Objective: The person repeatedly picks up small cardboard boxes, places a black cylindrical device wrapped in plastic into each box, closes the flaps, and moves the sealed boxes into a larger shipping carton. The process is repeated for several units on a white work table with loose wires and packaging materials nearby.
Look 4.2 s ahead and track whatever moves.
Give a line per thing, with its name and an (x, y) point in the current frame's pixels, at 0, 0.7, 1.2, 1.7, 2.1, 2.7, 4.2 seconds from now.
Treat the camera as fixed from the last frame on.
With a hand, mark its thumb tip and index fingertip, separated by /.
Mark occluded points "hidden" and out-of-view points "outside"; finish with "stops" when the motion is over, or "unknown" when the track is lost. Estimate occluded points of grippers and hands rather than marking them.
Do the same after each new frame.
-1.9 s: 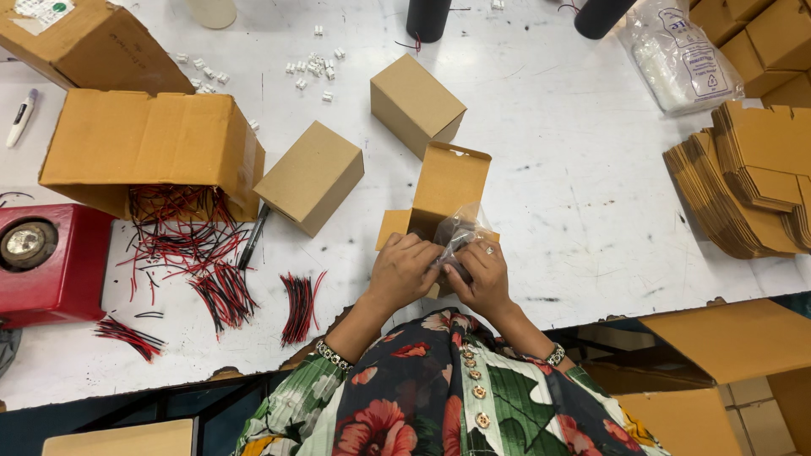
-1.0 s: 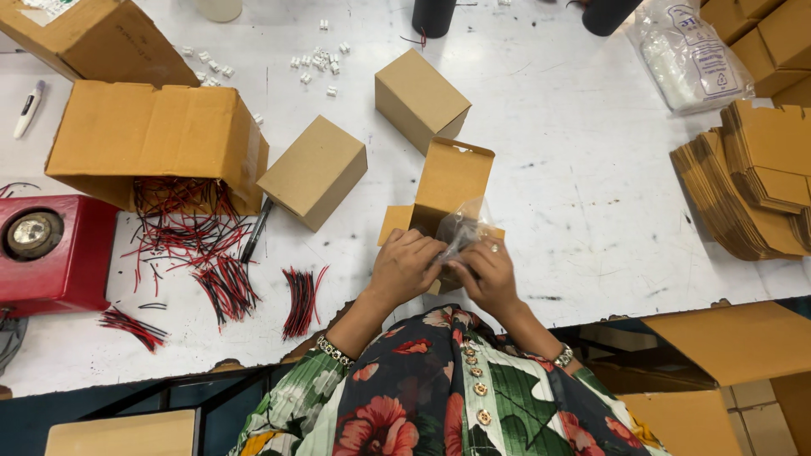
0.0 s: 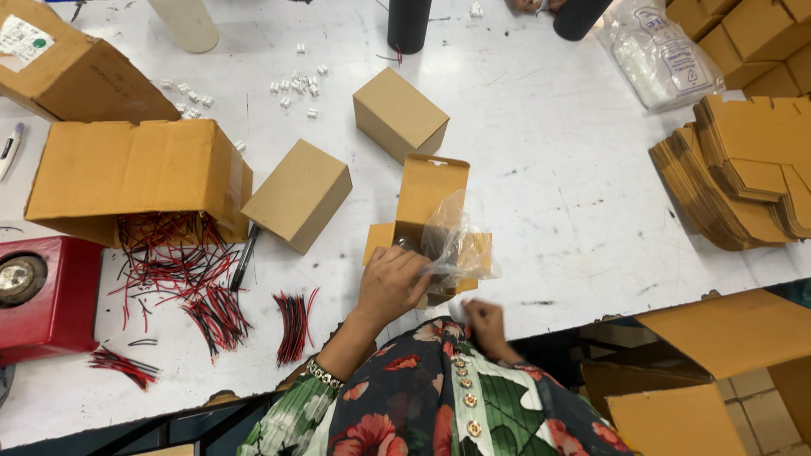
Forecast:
small brown cardboard box: (426, 236) (413, 244) (422, 240) (417, 242) (411, 241) (420, 239) (447, 232)
right hand: (465, 301)/(468, 316) (460, 301)/(469, 313) (463, 340)/(469, 339) (483, 358)/(490, 362) (486, 367)/(493, 370) (489, 375)/(495, 376) (525, 239)/(527, 234)

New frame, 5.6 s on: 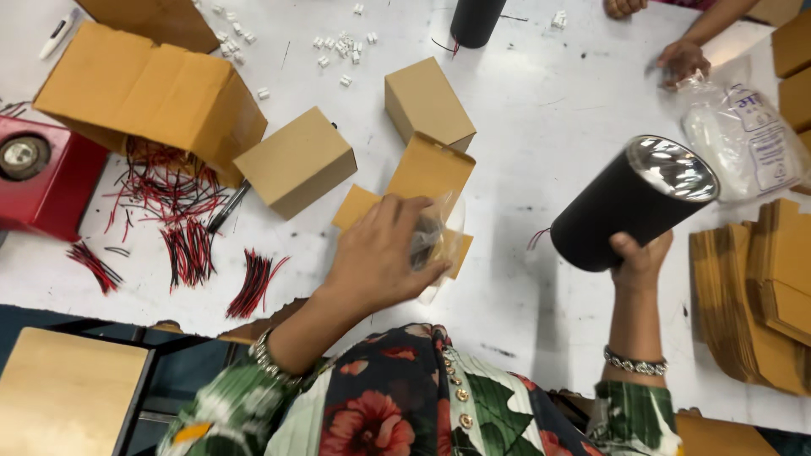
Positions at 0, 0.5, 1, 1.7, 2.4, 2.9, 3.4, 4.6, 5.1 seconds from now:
small brown cardboard box: (412, 215) (381, 318) (381, 318) (381, 318) (381, 318) (381, 318) (381, 318) (414, 285) (414, 271)
clear plastic bag: (435, 238) (402, 242) (410, 243) (414, 270) (433, 273) (432, 288) (432, 300) (422, 267) (436, 266)
black cylindrical lamp with wires: (630, 205) (469, 236) (471, 234) (449, 229) (456, 231) (440, 265) (435, 282) (424, 265) (438, 275)
left hand: (440, 266)/(421, 204) (410, 199)/(408, 201) (416, 195)/(406, 198) (427, 288)/(402, 207) (435, 292)/(412, 200) (437, 298)/(418, 208) (435, 300)/(421, 217) (388, 239)/(401, 228) (443, 270)/(452, 260)
right hand: (615, 234)/(631, 192) (477, 261)/(478, 192) (474, 267)/(447, 201) (431, 269)/(412, 226) (424, 302)/(454, 232) (426, 293)/(461, 231) (427, 305)/(469, 228) (460, 258)/(455, 241) (456, 289)/(458, 285)

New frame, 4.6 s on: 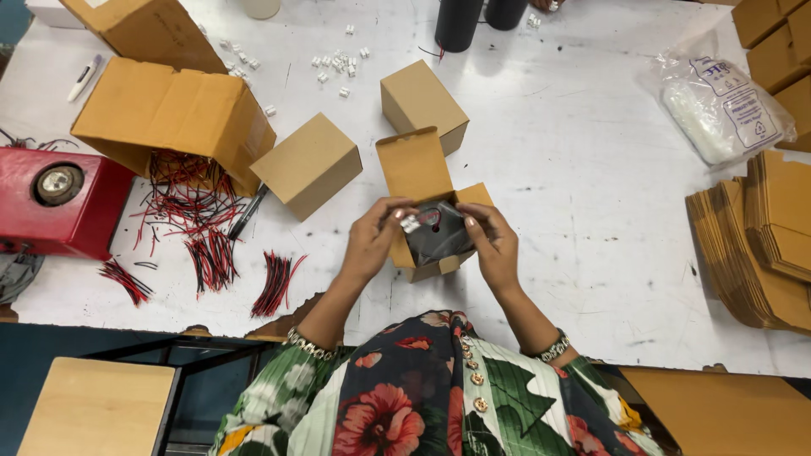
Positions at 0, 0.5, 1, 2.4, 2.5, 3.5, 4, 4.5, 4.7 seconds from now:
small brown cardboard box: (431, 234) (430, 221) (430, 216) (430, 225) (430, 225) (426, 232) (428, 231) (432, 238) (436, 235)
clear plastic bag: (435, 233) (447, 231) (432, 215) (429, 218) (429, 218) (440, 245) hidden hidden hidden
left hand: (400, 210)/(410, 201) (454, 234)/(461, 224) (465, 248)/(469, 244) (460, 247)/(467, 245) (457, 250)/(464, 247) (432, 214)/(415, 190) (432, 219)/(419, 194) (448, 266)/(452, 234) (445, 265)/(457, 242)
right hand: (468, 219)/(461, 206) (469, 251)/(470, 246) (469, 253)/(473, 245) (501, 221)/(480, 214) (496, 219)/(477, 211) (448, 218)/(456, 193) (438, 280)/(447, 247) (441, 273)/(446, 252) (447, 273)/(455, 260)

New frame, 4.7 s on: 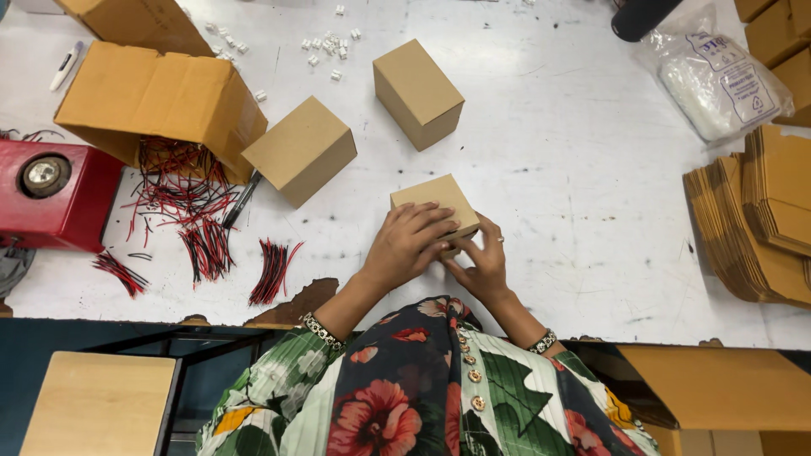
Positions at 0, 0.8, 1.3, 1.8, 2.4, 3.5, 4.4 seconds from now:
small brown cardboard box: (435, 215) (437, 213) (434, 210) (445, 230) (589, 291) outside hidden
left hand: (443, 246)/(455, 223) (446, 255)/(464, 224) (438, 229)/(450, 204) (407, 228)/(413, 188) (412, 202)/(417, 197) (447, 217)/(448, 212) (443, 318)/(451, 307)
right hand: (445, 255)/(453, 241) (455, 257)/(463, 247) (448, 256)/(450, 243) (453, 259)/(438, 198) (567, 309)/(646, 273) outside (577, 430)/(559, 421)

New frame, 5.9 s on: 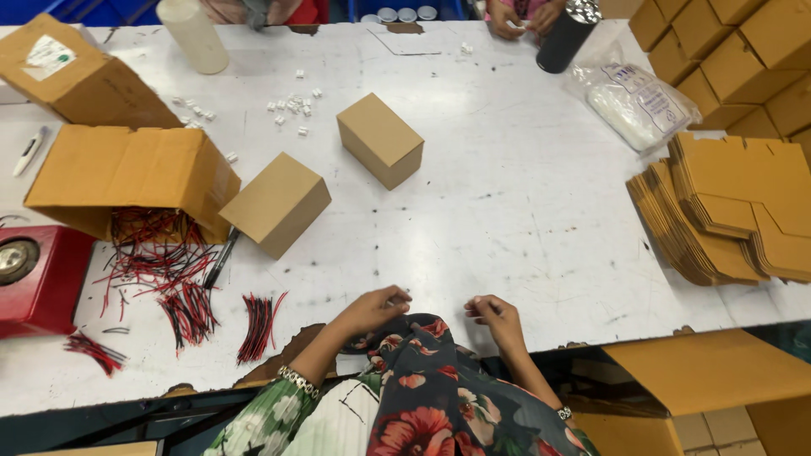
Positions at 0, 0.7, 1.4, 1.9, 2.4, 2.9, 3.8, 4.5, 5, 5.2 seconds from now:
small brown cardboard box: (380, 141) (381, 132) (421, 258) (431, 266) (430, 274) (431, 271) (416, 285) (409, 298) (422, 289) (419, 283)
left hand: (407, 308)/(408, 301) (334, 323)/(336, 311) (426, 254)/(406, 210) (456, 269)/(445, 225) (450, 255)/(456, 231) (460, 296)/(474, 250) (445, 306)/(456, 248) (453, 298)/(444, 265) (372, 223)/(370, 237) (373, 269)/(382, 248)
right hand: (475, 298)/(468, 303) (390, 166)/(426, 117) (426, 225)/(445, 200) (451, 299)/(457, 233) (448, 301)/(467, 262) (447, 300)/(469, 235) (438, 311)/(449, 271) (443, 332)/(440, 269) (455, 325)/(467, 254) (445, 319)/(468, 251)

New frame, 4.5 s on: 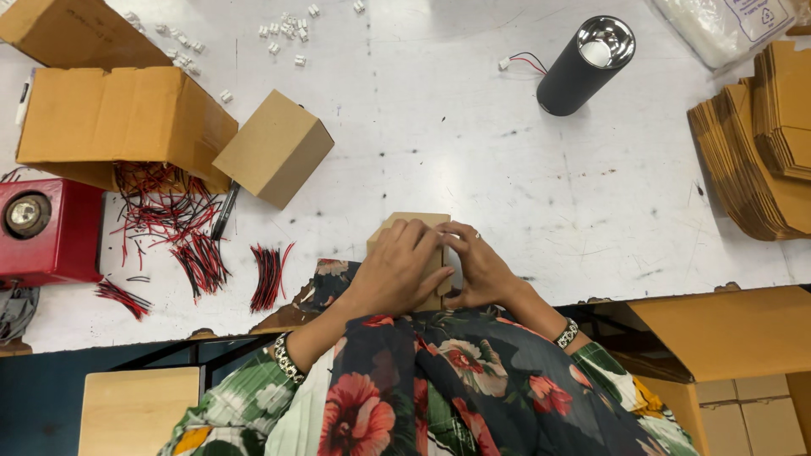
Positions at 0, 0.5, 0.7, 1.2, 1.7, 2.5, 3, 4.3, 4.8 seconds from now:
small brown cardboard box: (412, 257) (427, 248) (426, 239) (414, 224) (396, 216) (402, 214) (378, 216) stops
clear plastic bag: hidden hidden hidden hidden (401, 233) (420, 228) (395, 204) (416, 212) (405, 201)
black cylindrical lamp with wires: (584, 66) (584, 66) (584, 66) (584, 66) (584, 66) (584, 66) (584, 66) (573, 71) (543, 190)
left hand: (449, 272)/(441, 235) (361, 185)/(359, 200) (371, 229)/(380, 205) (394, 259)/(417, 221) (366, 263)/(366, 245) (412, 212)/(408, 210) (380, 166)/(375, 162) (399, 219)/(384, 196) (385, 166)/(386, 161)
right hand: (443, 298)/(439, 234) (457, 290)/(474, 214) (448, 282)/(476, 211) (438, 238)/(446, 198) (455, 178)/(448, 189) (462, 190)/(468, 179) (440, 189)/(438, 172) (564, 77)/(598, 72) (566, 220)/(543, 141)

